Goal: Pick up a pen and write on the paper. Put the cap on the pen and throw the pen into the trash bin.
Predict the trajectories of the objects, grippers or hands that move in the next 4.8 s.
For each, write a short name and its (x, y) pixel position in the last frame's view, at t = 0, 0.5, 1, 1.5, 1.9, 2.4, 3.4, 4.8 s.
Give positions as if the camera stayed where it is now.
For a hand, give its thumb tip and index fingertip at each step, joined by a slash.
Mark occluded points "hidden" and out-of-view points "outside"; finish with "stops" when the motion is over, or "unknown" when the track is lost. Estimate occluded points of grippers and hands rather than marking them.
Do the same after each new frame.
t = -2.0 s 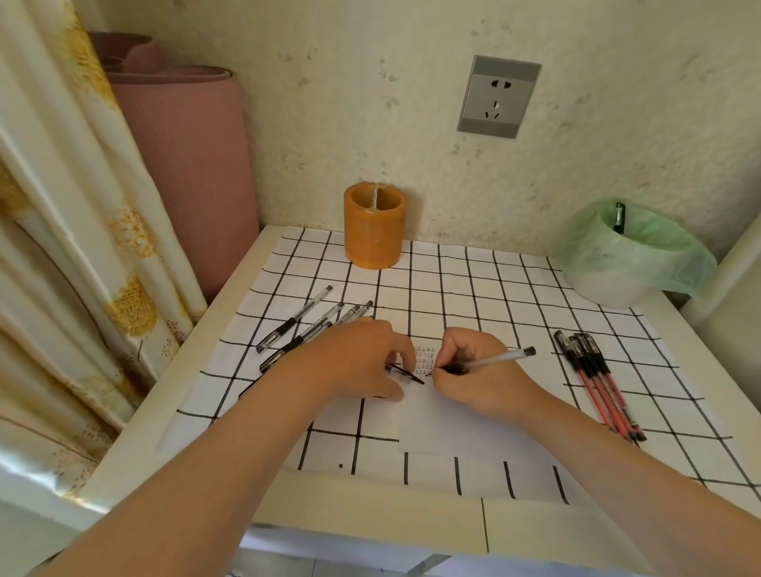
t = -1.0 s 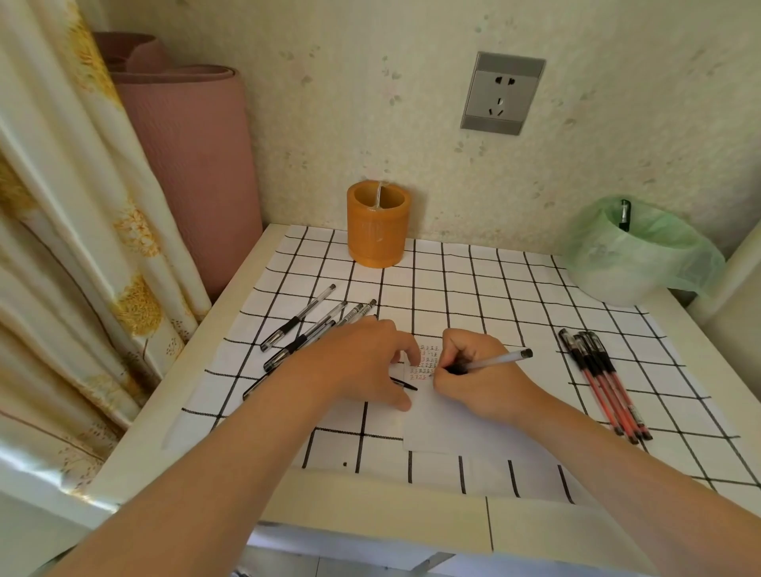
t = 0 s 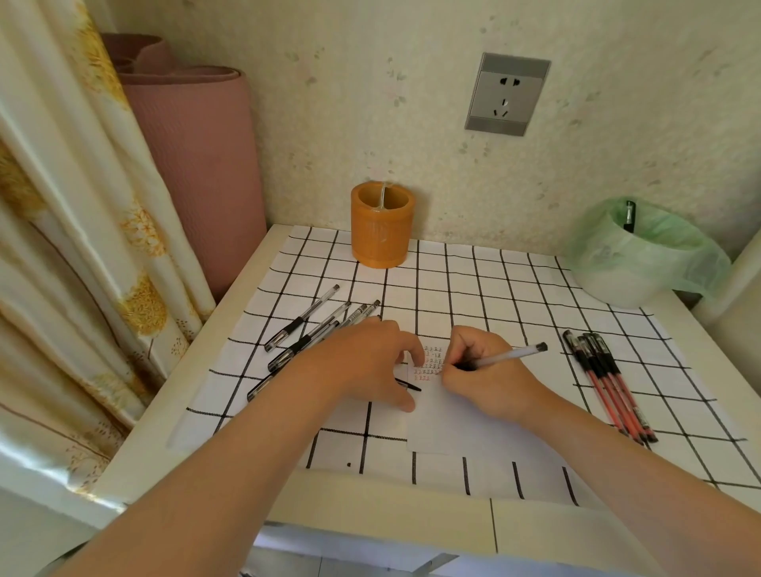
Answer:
black gel pen: (497, 358) (493, 346) (495, 353) (494, 358) (496, 358) (494, 347) (469, 345) (549, 302)
clear pen cap with black clip: (407, 384) (405, 383) (407, 380) (407, 380) (407, 379) (404, 378) (416, 346) (532, 282)
left hand: (417, 404)/(426, 360) (401, 386)/(414, 365) (416, 396)/(427, 357) (415, 401)/(426, 357) (416, 402)/(428, 358) (403, 384)/(409, 368) (410, 341)/(419, 347) (509, 289)/(508, 268)
right hand: (445, 372)/(458, 372) (450, 343)/(448, 336) (443, 361)/(454, 364) (445, 373)/(457, 373) (445, 374)/(459, 375) (450, 347)/(447, 343) (445, 348)/(432, 339) (545, 297)/(536, 296)

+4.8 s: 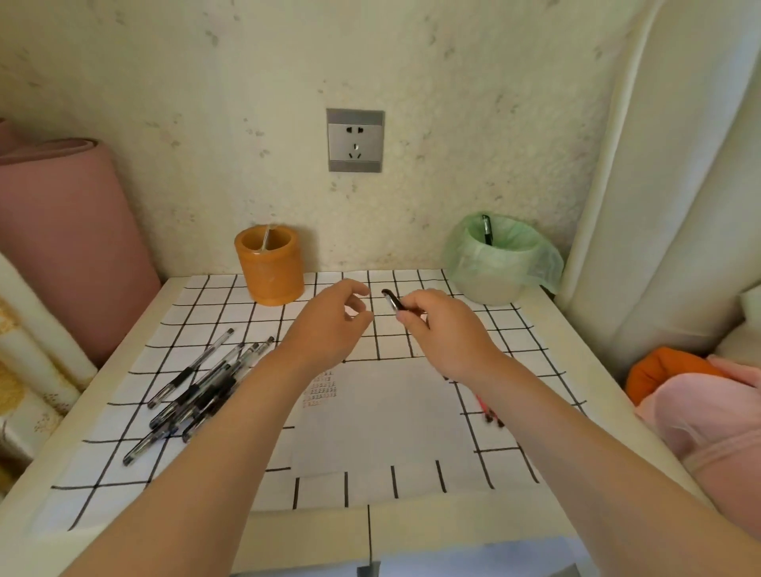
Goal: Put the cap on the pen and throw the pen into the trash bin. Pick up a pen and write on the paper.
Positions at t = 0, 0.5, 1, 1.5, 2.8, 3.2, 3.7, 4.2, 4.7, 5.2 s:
black gel pen: (407, 314) (505, 187) (487, 228) hidden hidden hidden hidden hidden hidden hidden
clear pen cap with black clip: (390, 299) (504, 162) (485, 222) hidden hidden hidden hidden hidden hidden hidden
black gel pen: hidden hidden hidden hidden (258, 377) (317, 366) (345, 365) (348, 361) (358, 370) (366, 362)
clear pen cap with black clip: hidden hidden hidden hidden hidden (280, 366) (308, 364) (304, 363) (294, 384) (296, 399)
left hand: (371, 308)/(371, 289) (408, 362)/(395, 330) (408, 360)/(396, 329) (358, 344)/(351, 321) (243, 394)/(234, 386) (298, 367)/(295, 361) (320, 371)/(320, 362) (315, 370)/(314, 363) (284, 389)/(288, 381) (304, 410)/(309, 384)
right hand: (401, 310)/(397, 310) (507, 178)/(498, 176) (491, 233)/(490, 226) (386, 274)/(379, 281) (264, 370)/(261, 367) (293, 372)/(298, 372) (326, 365)/(333, 377) (316, 361)/(321, 367) (350, 353)/(327, 357) (338, 364)/(321, 360)

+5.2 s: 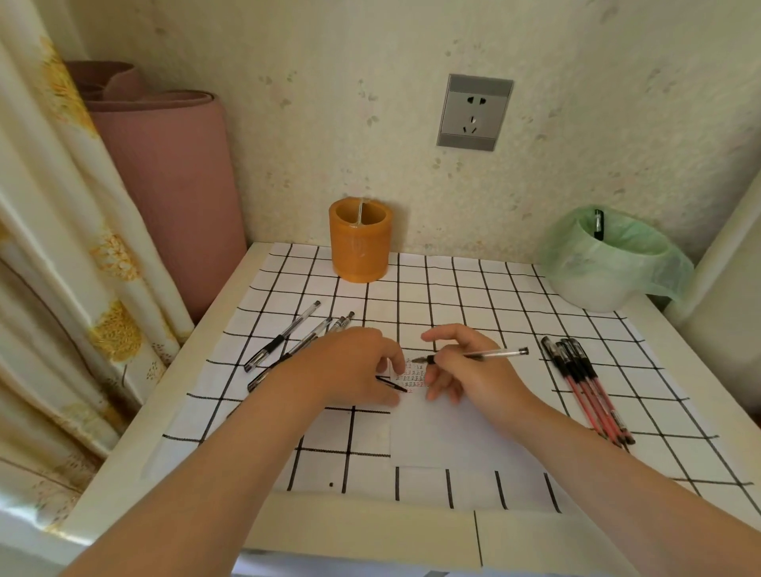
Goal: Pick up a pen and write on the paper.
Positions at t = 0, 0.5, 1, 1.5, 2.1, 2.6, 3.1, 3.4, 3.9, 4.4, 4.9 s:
black gel pen: (472, 356) (471, 370) (468, 374) (470, 377) (470, 377) (472, 373) (472, 376) (471, 378) (478, 365) (450, 355) (453, 350)
clear pen cap with black clip: (391, 383) (392, 383) (392, 385) (392, 385) (392, 386) (392, 385) (392, 384) (393, 384) (392, 385) (392, 359) (399, 349)
left hand: (401, 396)/(404, 369) (404, 400)/(408, 363) (404, 403)/(408, 363) (403, 402)/(407, 364) (404, 402)/(409, 364) (403, 402)/(407, 362) (403, 402)/(407, 363) (403, 402)/(407, 363) (402, 400)/(408, 363) (380, 354)/(382, 358) (388, 338)/(392, 345)
right hand: (439, 354)/(423, 347) (426, 383)/(435, 383) (425, 386)/(436, 386) (424, 390)/(437, 390) (425, 391)/(438, 391) (427, 386)/(440, 386) (426, 390)/(439, 390) (426, 391)/(438, 389) (430, 369)/(438, 368) (456, 330)/(430, 317) (429, 350)/(417, 342)

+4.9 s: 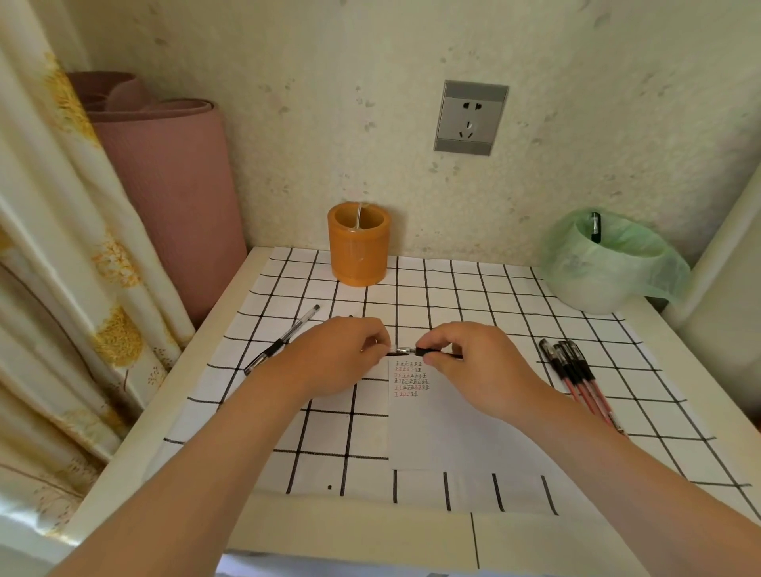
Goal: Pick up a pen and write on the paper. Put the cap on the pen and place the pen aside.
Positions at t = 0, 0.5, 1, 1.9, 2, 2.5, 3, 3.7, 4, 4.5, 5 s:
black gel pen: (449, 353) (446, 371) (410, 345) (424, 301) stops
clear pen cap with black clip: (397, 352) (418, 382) (378, 332) (416, 282) stops
black gel pen: hidden hidden hidden hidden hidden (317, 356) (345, 338) (445, 356) (450, 362) (449, 365) (464, 364)
clear pen cap with black clip: hidden hidden hidden hidden hidden hidden hidden (406, 350) (401, 357) (409, 359) (394, 392)
left hand: (386, 342)/(390, 349) (426, 371)/(419, 386) (368, 315)/(371, 322) (322, 359)/(315, 347) (318, 354)/(313, 347) (310, 355)/(310, 360) (329, 347)/(317, 345) (412, 357)/(411, 347) (416, 366)/(412, 361) (409, 368)/(404, 361) (393, 397)/(399, 383)
right hand: (426, 354)/(414, 346) (398, 387)/(451, 386) (413, 359)/(398, 339) (434, 315)/(426, 299) (434, 314)/(428, 295) (342, 356)/(318, 349) (375, 334)/(362, 327) (418, 354)/(423, 367) (421, 354)/(420, 361) (430, 362)/(417, 348) (448, 363)/(429, 338)

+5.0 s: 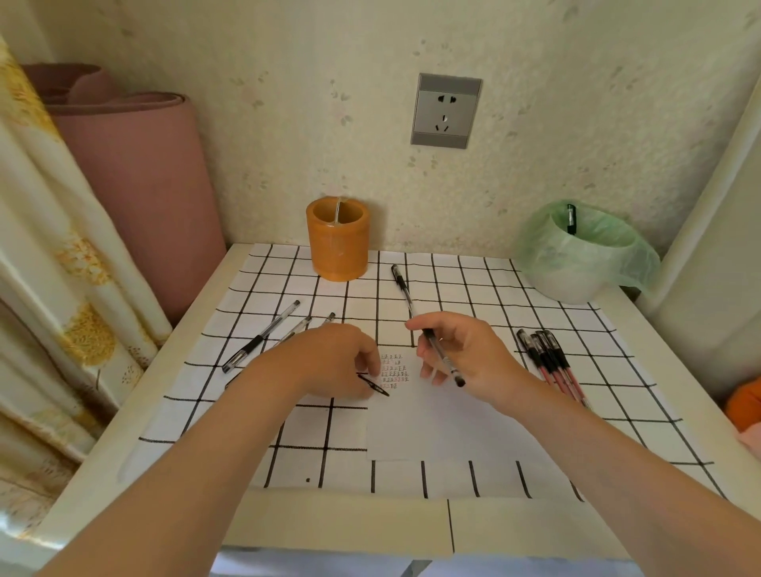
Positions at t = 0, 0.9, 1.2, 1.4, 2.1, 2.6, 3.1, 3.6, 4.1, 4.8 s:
black gel pen: (441, 355) (446, 365) (447, 364) (446, 366) (448, 368) (448, 373) (449, 371) (439, 347) (433, 347) (414, 363)
clear pen cap with black clip: (373, 384) (376, 405) (377, 404) (377, 404) (378, 404) (377, 403) (377, 404) (366, 393) (375, 367) (390, 364)
left hand: (372, 389)/(378, 375) (381, 408)/(385, 365) (382, 409)/(385, 365) (382, 410)/(386, 365) (382, 409)/(385, 364) (382, 408)/(385, 364) (384, 409)/(387, 364) (361, 391)/(369, 381) (366, 371)/(367, 357) (390, 374)/(386, 364)
right hand: (426, 354)/(406, 330) (406, 378)/(415, 376) (408, 378)/(420, 378) (404, 378)/(415, 379) (407, 383)/(419, 382) (407, 384)/(415, 384) (407, 386)/(419, 384) (432, 346)/(406, 313) (413, 349)/(401, 338) (395, 373)/(399, 379)

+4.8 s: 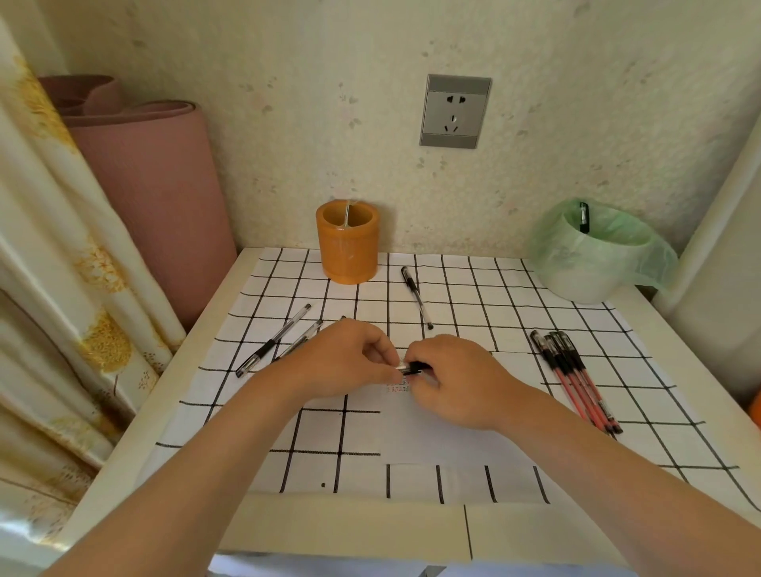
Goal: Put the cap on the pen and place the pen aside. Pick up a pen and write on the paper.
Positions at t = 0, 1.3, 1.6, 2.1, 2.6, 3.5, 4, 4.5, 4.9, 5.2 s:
black gel pen: (428, 368) (413, 289) (442, 299) (434, 303) stops
clear pen cap with black clip: (404, 369) (396, 263) (426, 281) (419, 282) stops
black gel pen: hidden (316, 358) (320, 349) (332, 349) (376, 336) (425, 349) (426, 349) (434, 359) (466, 341) (471, 377)
clear pen cap with black clip: hidden (294, 387) hidden hidden hidden (388, 348) (388, 347) (374, 387) stops
left hand: (403, 378)/(399, 368) (333, 308)/(332, 298) (322, 344)/(314, 341) (313, 348)/(316, 345) (379, 336)/(386, 331) (400, 347)/(400, 345) (386, 345)/(386, 345) (359, 380)/(368, 375) (392, 410)/(401, 367) (390, 411)/(400, 368)
right hand: (408, 377)/(412, 383) (431, 314)/(425, 306) (454, 311)/(451, 309) (438, 310)/(440, 294) (393, 345)/(382, 334) (401, 347)/(401, 348) (392, 346)/(393, 345) (436, 358)/(409, 328) (428, 357)/(420, 353) (425, 386)/(433, 385)

